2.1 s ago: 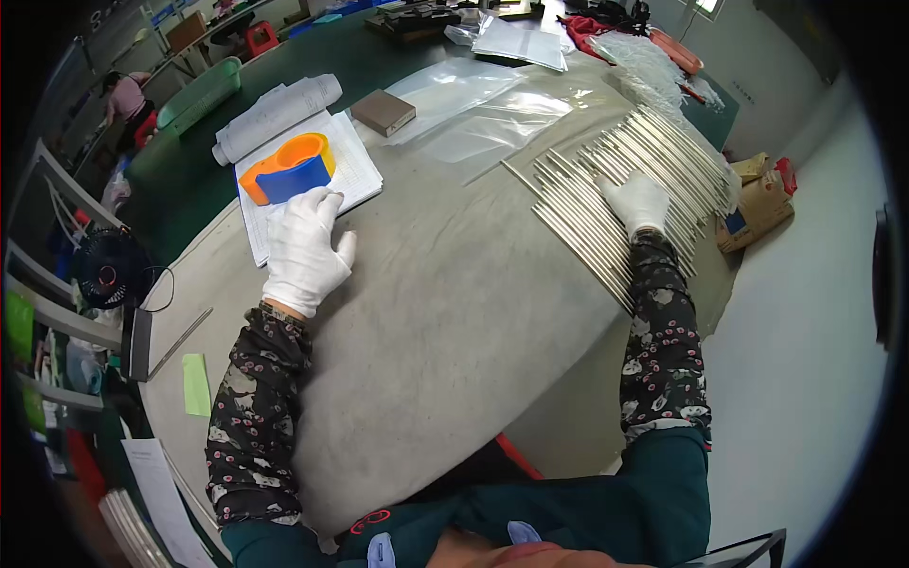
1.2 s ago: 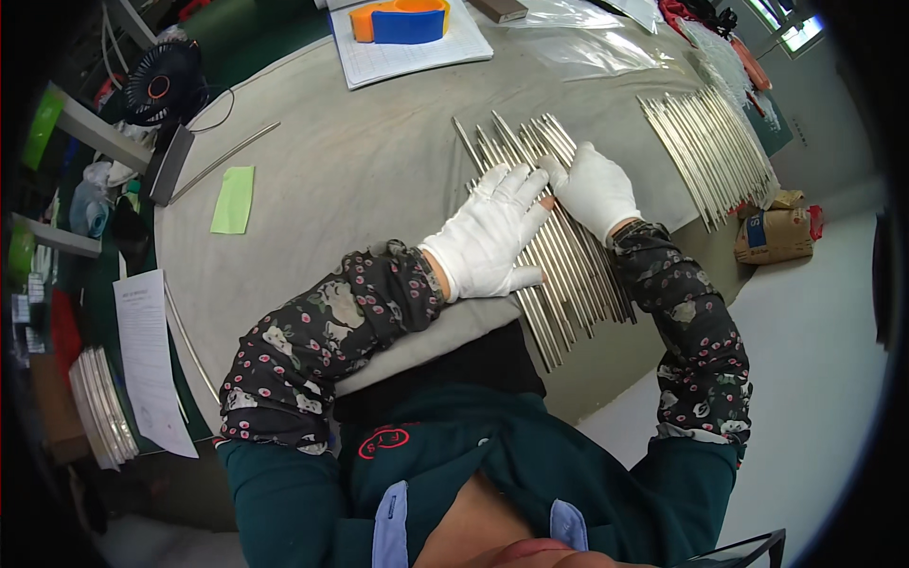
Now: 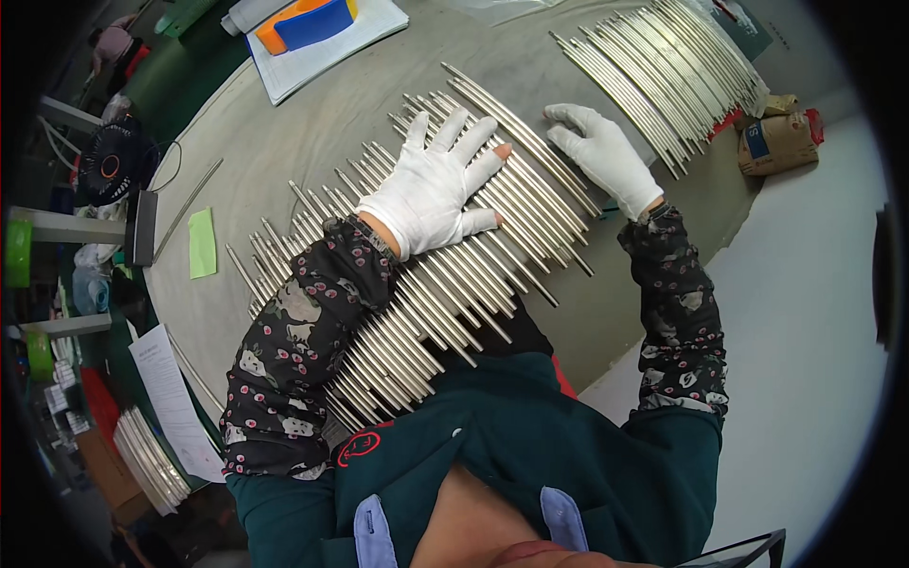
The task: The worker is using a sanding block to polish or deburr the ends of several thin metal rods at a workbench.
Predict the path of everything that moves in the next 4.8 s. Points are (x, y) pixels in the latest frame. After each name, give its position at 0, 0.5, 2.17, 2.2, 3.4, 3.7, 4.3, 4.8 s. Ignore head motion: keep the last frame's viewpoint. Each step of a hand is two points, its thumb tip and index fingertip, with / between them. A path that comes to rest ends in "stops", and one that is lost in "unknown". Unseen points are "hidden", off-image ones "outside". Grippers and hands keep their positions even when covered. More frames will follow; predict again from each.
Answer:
batch of thin metal rods: (426, 263) (425, 237) (446, 238) (447, 239) (432, 253) (428, 237) (440, 244) (445, 246)
brown sanding block: (402, 3) (402, 3) (402, 3) (402, 3) outside (567, 84) (642, 167) (625, 203)
left hand: (494, 220)/(499, 146) (502, 257)/(519, 179) (507, 178)/(509, 112) (505, 179)/(507, 112) (539, 192)/(538, 136) (510, 172)/(519, 110) (525, 197)/(536, 137) (526, 203)/(539, 140)
right hand: (551, 131)/(547, 115) (533, 148)/(533, 116) (653, 193)/(641, 167) (656, 185)/(644, 159) outside (580, 116)/(588, 74) (631, 205)/(652, 149) (616, 243)/(620, 192)

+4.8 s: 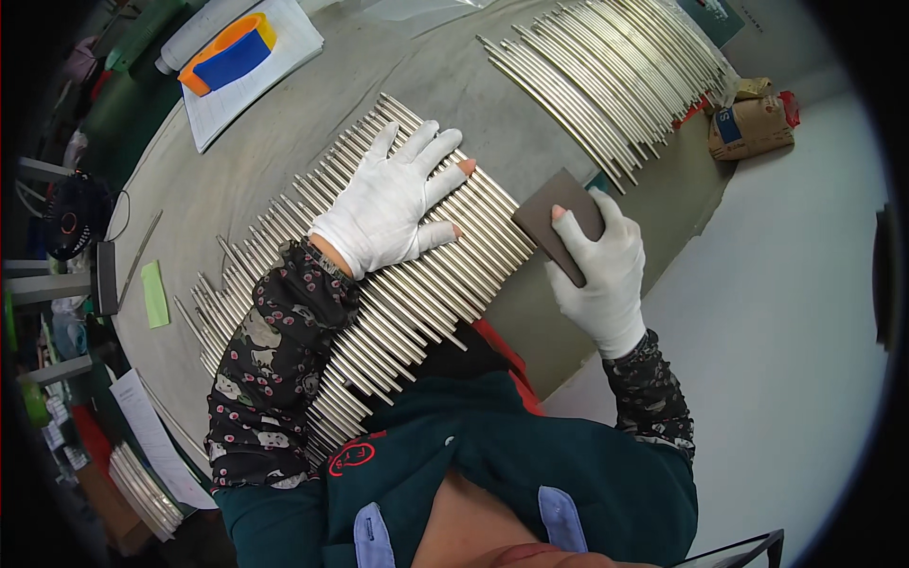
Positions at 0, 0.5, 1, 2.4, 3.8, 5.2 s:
batch of thin metal rods: (372, 284) (369, 285) (372, 285) (370, 287) (372, 280) (385, 269)
brown sanding block: (561, 223) (578, 241) (600, 245) (578, 245) (569, 275) (597, 252)
left hand: (454, 230)/(464, 159) (451, 231)/(459, 161) (454, 241)/(459, 163) (458, 249)/(456, 164) (401, 167)/(402, 105) (474, 155)/(486, 106)
right hand: (557, 262)/(556, 212) (571, 277)/(569, 233) (586, 280)/(597, 231) (567, 279)/(568, 239) (560, 305)/(560, 265) (587, 288)/(595, 243)

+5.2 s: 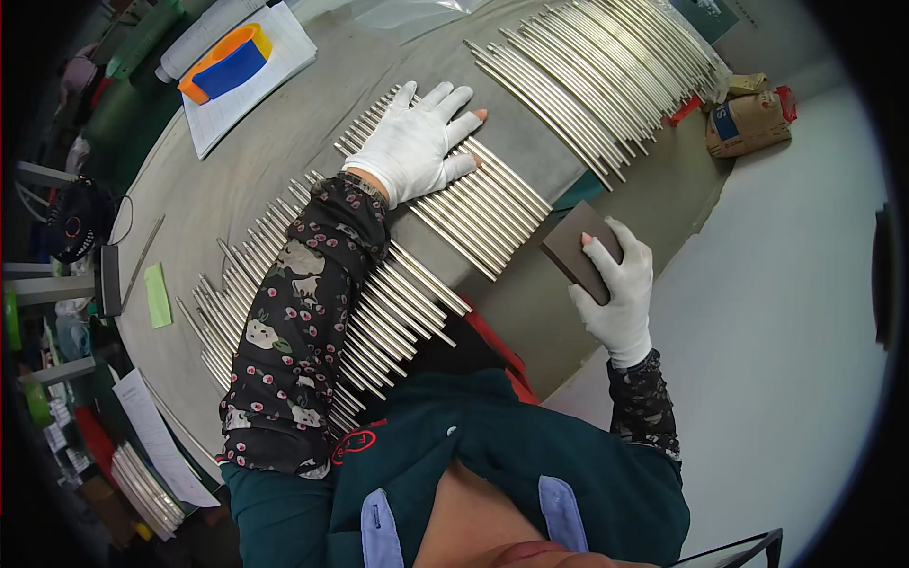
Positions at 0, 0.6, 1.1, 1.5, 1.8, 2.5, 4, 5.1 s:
batch of thin metal rods: (381, 270) (378, 276) (374, 276) (383, 254) (382, 251) (379, 259) (341, 289) (329, 304)
brown sanding block: (584, 250) (575, 268) (542, 316) (523, 315) (510, 305) (492, 332) (415, 394) (410, 410)
left hand: (467, 158)/(478, 110) (459, 183)/(482, 122) (390, 253)/(403, 181) (330, 171)/(323, 116) (346, 199)/(339, 137) (349, 213)/(346, 148) (302, 292)/(292, 209) (332, 370)/(327, 279)
right hand: (578, 286)/(584, 242) (573, 303)/(578, 259) (545, 350)/(540, 308) (520, 352)/(525, 310) (509, 339)/(511, 297) (493, 366)/(493, 326) (428, 405)/(417, 410) (431, 408)/(402, 424)

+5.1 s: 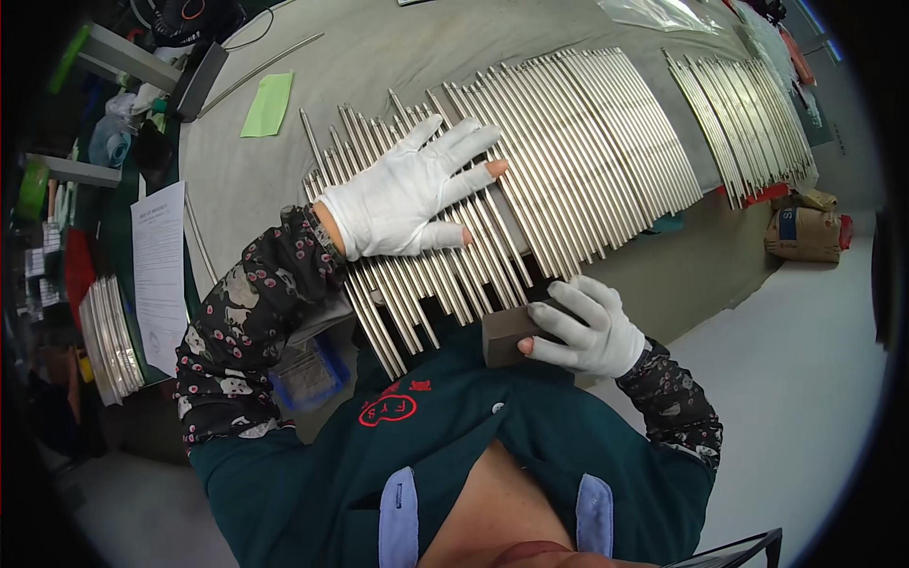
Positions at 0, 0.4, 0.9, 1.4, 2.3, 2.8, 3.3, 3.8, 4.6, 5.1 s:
batch of thin metal rods: (504, 185) (507, 185) (496, 185) (501, 181) (505, 159) (507, 149) (509, 158) (514, 168) (552, 167) (557, 179)
brown sanding block: (523, 334) (526, 320) (530, 326) (484, 348) (428, 360) (414, 360) (439, 314) (542, 311) (600, 285) (701, 269)
left hand: (473, 254)/(506, 162) (437, 129)/(437, 74) (369, 255)/(385, 177) (414, 154)/(416, 92) (369, 115)/(353, 76) (379, 116)/(367, 74) (394, 134)/(385, 85) (431, 180)/(435, 111) (559, 183)/(576, 112) (621, 170)/(639, 127)
right hand: (539, 341)/(515, 344) (526, 338)/(524, 335) (538, 339)/(526, 338) (493, 360)/(484, 360) (448, 361)/(426, 361) (433, 360)/(417, 363) (453, 323)/(439, 323) (540, 325)/(538, 327) (598, 295)/(609, 291) (685, 295)/(727, 258)

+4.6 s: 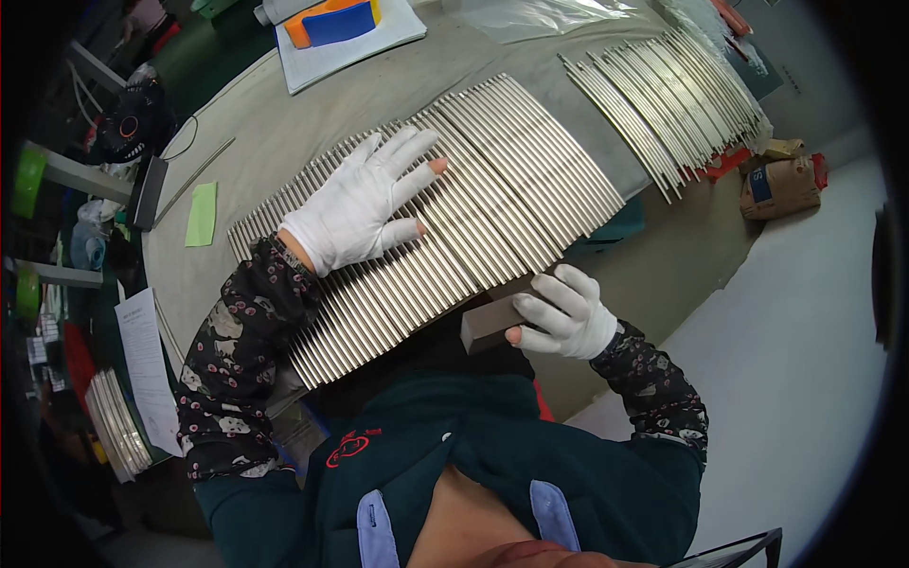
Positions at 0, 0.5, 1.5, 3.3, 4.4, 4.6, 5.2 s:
batch of thin metal rods: (426, 220) (447, 226) (457, 219) (451, 223) stops
brown sanding block: (500, 321) (629, 272) (628, 262) (668, 267) (631, 223) (612, 201) (628, 229)
left hand: (431, 235)/(444, 158) (513, 197)/(527, 147) (557, 166)/(568, 127) (552, 171)/(563, 126) (530, 219)/(543, 158) unknown
right hand: (503, 330)/(508, 325) (622, 303)/(652, 254) (620, 297)/(643, 244) (661, 294)/(681, 243) (624, 261)/(634, 207) (612, 242)/(617, 191) (618, 266)/(632, 214)

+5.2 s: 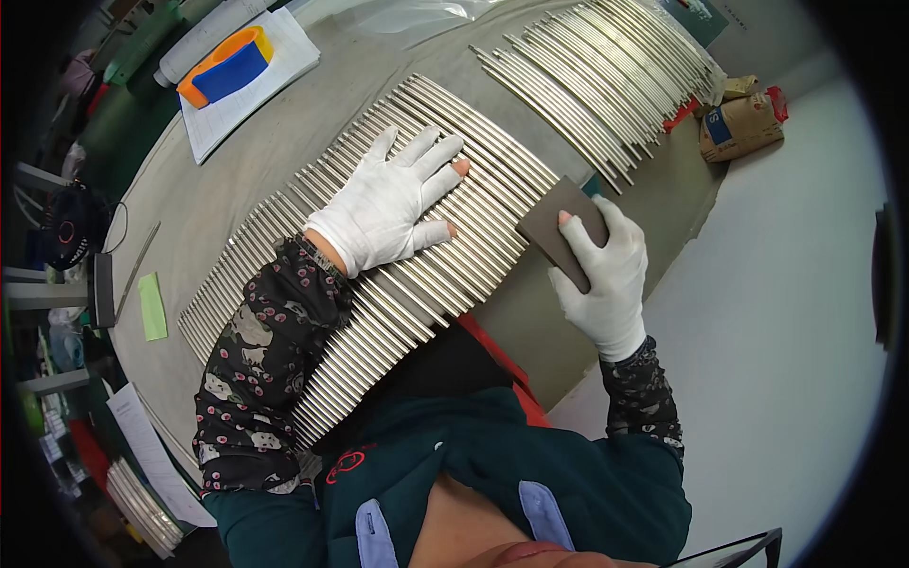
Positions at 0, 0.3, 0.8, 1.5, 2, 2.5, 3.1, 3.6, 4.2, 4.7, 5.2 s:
batch of thin metal rods: (372, 256) (375, 249) (370, 255) (364, 256) (367, 254) (361, 261) (355, 264) (365, 262) (367, 260) (360, 263) (358, 267)
brown sanding block: (562, 229) (582, 249) (554, 282) (538, 308) (503, 314) (530, 282) (566, 308) (508, 319) (517, 308) (451, 269) (479, 306)
left hand: (457, 234)/(459, 159) (458, 222)/(462, 155) (461, 212)/(468, 136) (381, 193)/(370, 125) (338, 197)/(330, 140) (388, 255)/(391, 182) (394, 256)/(391, 180) (372, 263)/(375, 187) (363, 284)/(371, 210) (364, 295)/(368, 222) (363, 302)/(369, 225)
right hand: (558, 267)/(564, 215) (581, 283)/(584, 236) (549, 318)/(555, 272) (534, 343)/(541, 298) (498, 350)/(504, 305) (527, 316)/(532, 270) (562, 334)/(563, 297) (505, 352)/(506, 311) (513, 342)/(521, 298) (466, 312)/(452, 269) (479, 339)/(470, 298)

